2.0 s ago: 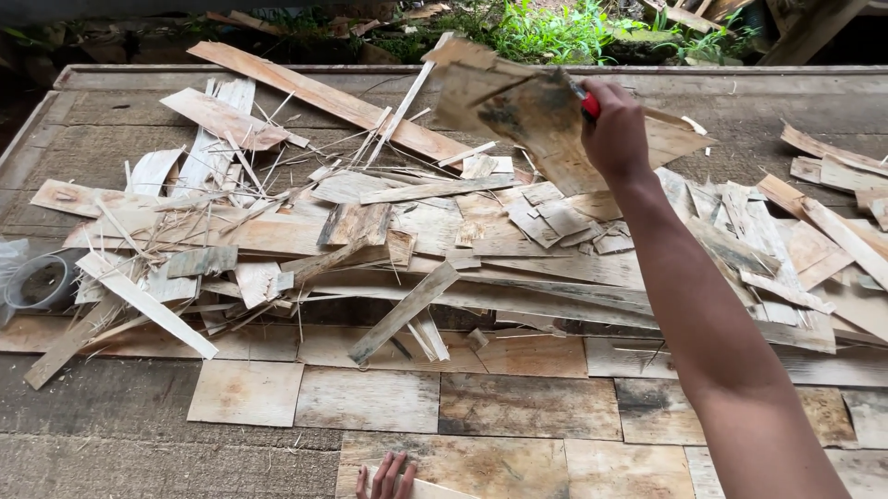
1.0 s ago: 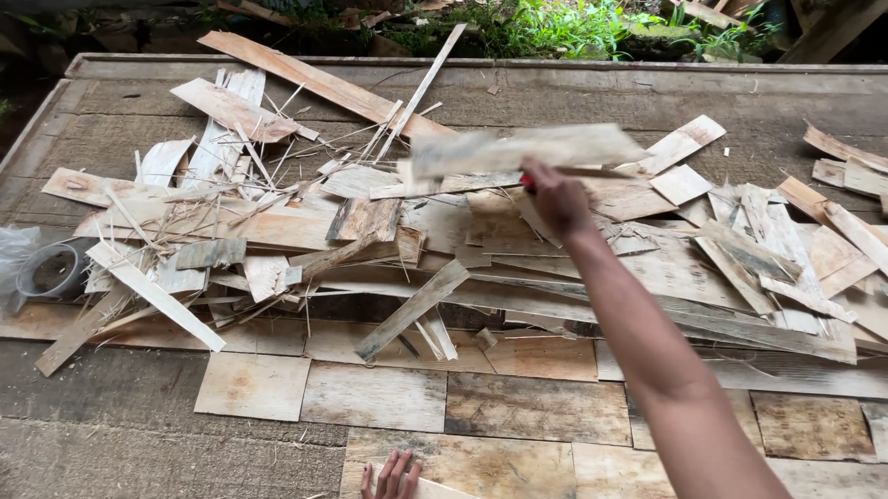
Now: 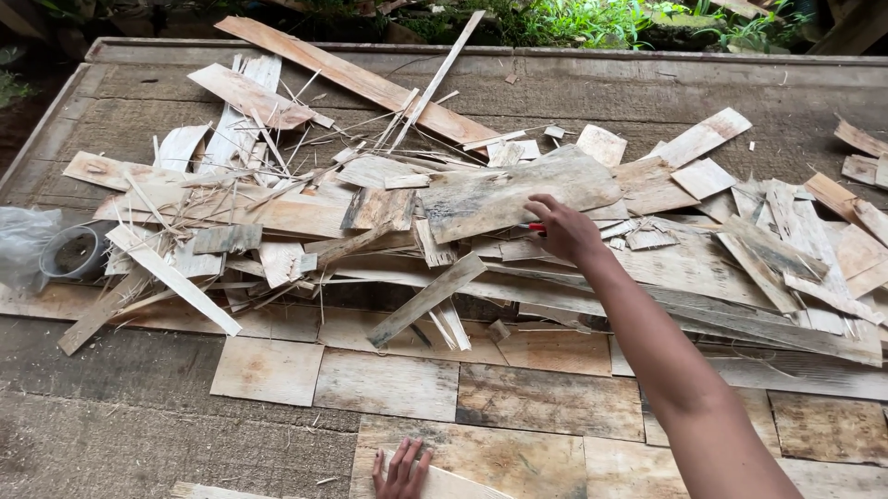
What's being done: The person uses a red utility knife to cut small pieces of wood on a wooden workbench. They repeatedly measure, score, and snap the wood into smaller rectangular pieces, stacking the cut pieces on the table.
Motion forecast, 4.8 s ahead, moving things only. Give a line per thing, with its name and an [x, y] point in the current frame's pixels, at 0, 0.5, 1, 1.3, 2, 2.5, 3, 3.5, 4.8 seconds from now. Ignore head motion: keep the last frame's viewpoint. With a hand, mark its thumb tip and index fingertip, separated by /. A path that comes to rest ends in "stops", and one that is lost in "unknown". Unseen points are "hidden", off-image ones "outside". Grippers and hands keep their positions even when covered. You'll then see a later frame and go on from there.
red utility knife: [536, 227] [518, 229] [537, 194] [610, 130] outside [732, 363] outside outside outside
narrow pale wooden straightedge: [461, 487] [456, 484] [456, 485] [465, 490] [471, 496] [467, 495] outside outside outside
wide rectangular veneer sheet: [513, 195] [513, 195] [520, 173] [543, 87] [720, 119] [618, 253] [516, 471] outside outside
bunch of stained veneer scraps: [610, 187] [614, 184] [622, 177] [594, 132] outside [864, 308] outside outside outside
left hand: [426, 461]/[430, 450] [426, 462]/[431, 452] [428, 462]/[430, 451] [440, 479]/[431, 450] [420, 476]/[431, 450] [392, 493]/[422, 456] outside outside outside
right hand: [527, 238]/[526, 205] [524, 219]/[524, 219] [528, 187]/[536, 192] [604, 123]/[610, 128] [876, 109]/[879, 127] [765, 329]/[754, 331] outside outside outside

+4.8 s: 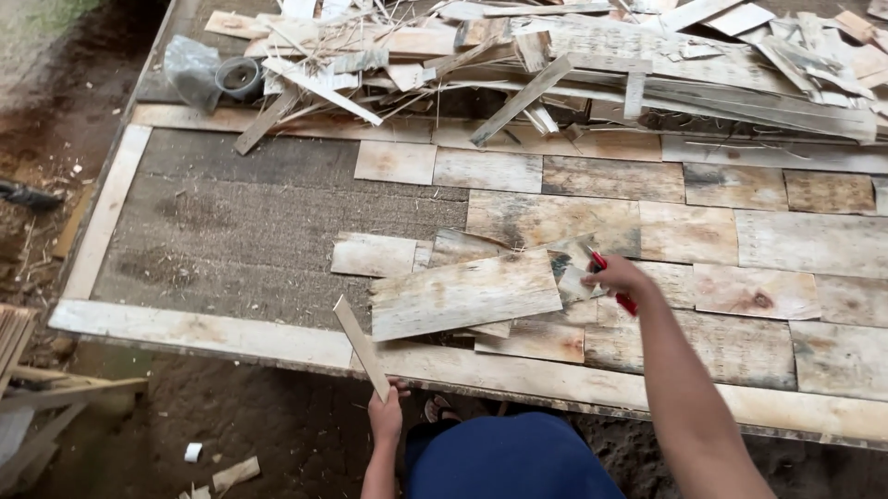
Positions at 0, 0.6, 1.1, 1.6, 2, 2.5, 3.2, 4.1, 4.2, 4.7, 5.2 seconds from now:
red utility knife: [608, 274] [563, 270] [563, 295] [469, 324] [422, 335] [472, 304] [466, 279] [453, 279] [458, 278] [522, 277] [474, 311]
narrow pale wooden straightedge: [362, 348] [348, 345] [309, 324] [187, 368] [159, 402] [137, 392] [156, 334] [180, 315] [180, 318] [192, 321] [245, 316]
wide rectangular veneer sheet: [465, 294] [465, 295] [450, 294] [356, 309] [317, 329] [294, 320] [306, 278] [329, 273] [328, 275] [339, 288] [370, 306]
bunch of stained veneer scraps: [572, 274] [573, 259] [578, 265] [578, 265] [578, 265] [510, 280] [539, 267] [590, 224] stops
curved grayish veneer sheet: hidden hidden hidden hidden hidden hidden [499, 298] [537, 292] [542, 293] [616, 298] [626, 300]
left hand: [391, 386]/[401, 383] [392, 379]/[395, 367] [351, 343]/[349, 349] [279, 358]/[264, 354] [241, 388]/[234, 385] [200, 363]/[204, 374] [209, 315]/[213, 326] [234, 301]/[226, 317] [233, 304]/[221, 322] [247, 307]/[248, 318] [289, 321]/[275, 332]
right hand: [583, 283]/[589, 283] [545, 293]/[556, 290] [540, 295]/[547, 291] [446, 317]/[459, 310] [399, 330]/[413, 325] [444, 301]/[469, 307] [459, 285]/[474, 271] [439, 291]/[457, 284] [445, 289]/[461, 284] [501, 282]/[507, 285] [451, 315]/[461, 309]

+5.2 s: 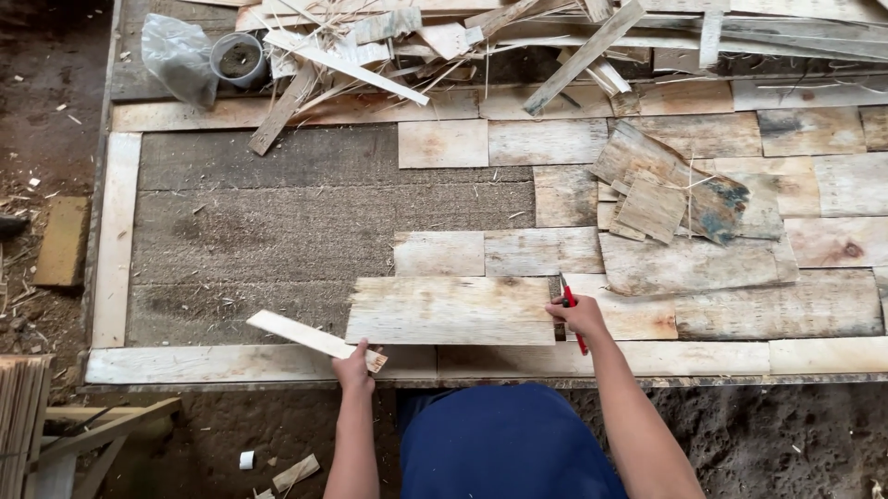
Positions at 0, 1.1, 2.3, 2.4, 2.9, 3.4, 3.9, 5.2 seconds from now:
red utility knife: [570, 304] [575, 306] [401, 303] [393, 305] [308, 304] [322, 287] [296, 310] [307, 300]
narrow pale wooden straightedge: [315, 340] [309, 307] [95, 330] [81, 329] [88, 250] [160, 235] [152, 255] [255, 239]
wide rectangular veneer sheet: [451, 310] [457, 311] [289, 287] [277, 288] [252, 333] [305, 238] [291, 254] [239, 267]
left hand: [365, 339]/[347, 349] [364, 337]/[334, 332] [178, 315]/[166, 314] [157, 309]/[143, 308] [173, 269]/[169, 261] [195, 277]/[193, 269] [201, 304]/[184, 289] [276, 287]/[270, 266]
right hand: [546, 310]/[552, 302] [554, 311]/[560, 303] [379, 302]/[390, 297] [372, 307]/[380, 301] [284, 327]/[295, 319] [290, 281]/[310, 270] [268, 302]/[288, 296] [277, 304]/[292, 296]

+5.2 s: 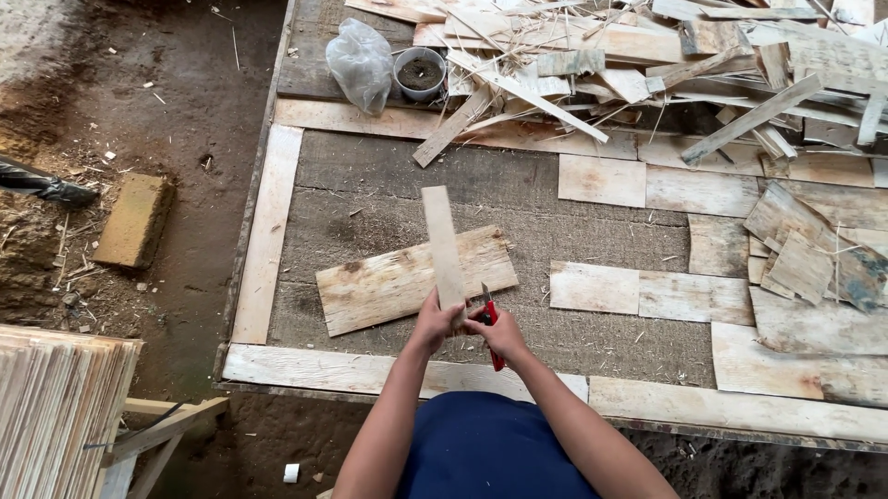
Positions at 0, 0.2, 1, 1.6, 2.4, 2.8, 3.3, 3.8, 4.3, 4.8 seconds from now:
red utility knife: [491, 323] [490, 320] [507, 331] [510, 329] [507, 329] [508, 330] [509, 328] [499, 291] [474, 244] [472, 253]
narrow pale wooden straightedge: [444, 255] [446, 252] [462, 273] stops
left hand: [464, 306]/[452, 284] [454, 304]/[441, 271] [478, 298]/[466, 261] stops
right hand: [463, 323]/[471, 317] [459, 327]/[466, 319] [489, 325]/[488, 324] [488, 325]/[490, 325] [487, 328]/[489, 326] [488, 326]/[490, 324] [488, 326]/[490, 324] [482, 297]/[487, 307] [461, 251]/[472, 260] [463, 267]/[472, 278]

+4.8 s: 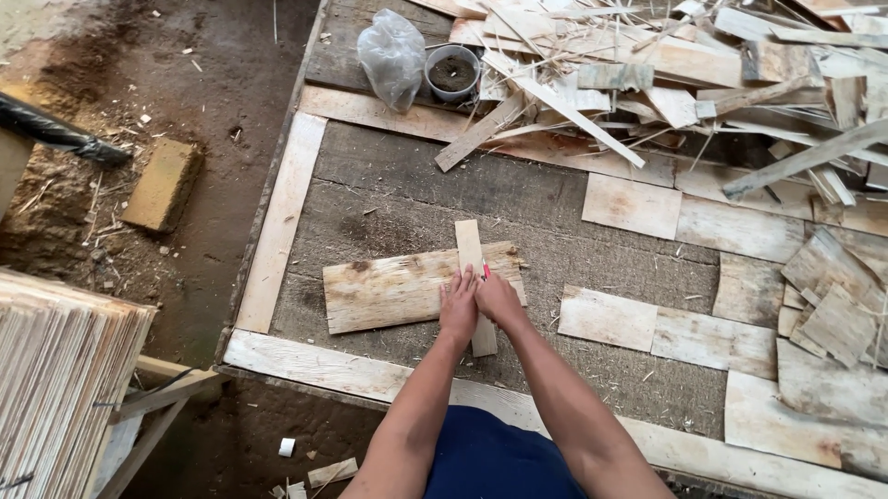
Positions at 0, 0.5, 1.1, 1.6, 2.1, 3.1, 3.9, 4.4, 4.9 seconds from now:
red utility knife: [486, 273] [498, 335] [494, 269] [487, 257] [485, 261] [500, 328] [497, 280] [485, 258] [484, 260]
right hand: [474, 287]/[483, 298] [487, 340]/[495, 353] [488, 272]/[499, 283] [477, 267]/[487, 278] [474, 269]/[483, 281] [491, 335]/[497, 343] [482, 288]/[493, 298] [472, 273]/[480, 285] [469, 274]/[480, 285]

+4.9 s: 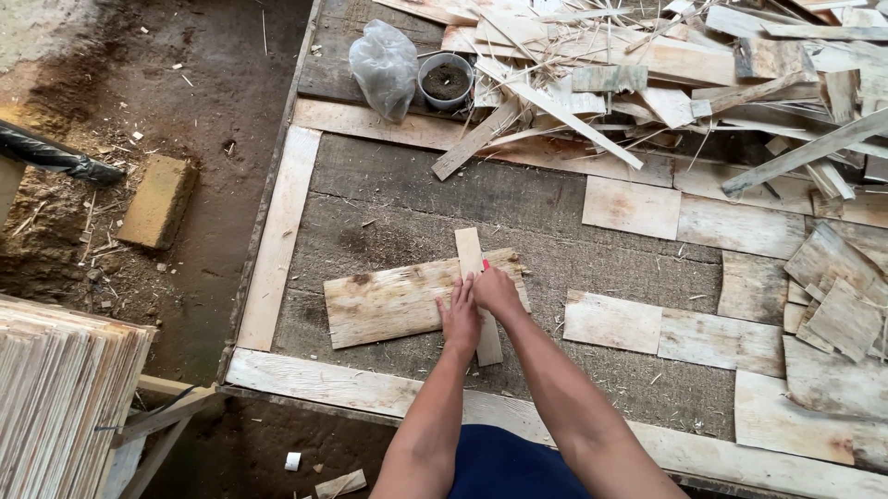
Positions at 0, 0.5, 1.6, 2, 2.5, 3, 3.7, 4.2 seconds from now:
red utility knife: [486, 266] [496, 308] [504, 335] [565, 335] [558, 345] [557, 359] [586, 408] [586, 408]
narrow pale wooden straightedge: [479, 295] [479, 295] [480, 296] [556, 290] [546, 298] [560, 276] stops
wide rectangular veneer sheet: [423, 298] [423, 298] [426, 299] [425, 298] [419, 300] [454, 321] [567, 364] [644, 383]
left hand: [482, 321]/[478, 282] [487, 315]/[480, 287] [454, 303]/[446, 269] [461, 306]/[457, 256] [461, 287]/[450, 260] [495, 281]/[485, 280] [625, 332]/[603, 331] [706, 341]/[676, 346]
right hand: [470, 281]/[482, 291] [487, 315]/[497, 326] [481, 361]/[507, 343] [531, 349]/[559, 344] [524, 361]/[557, 348] [549, 364]/[559, 360] [670, 331]/[669, 353] [730, 354]/[715, 361]

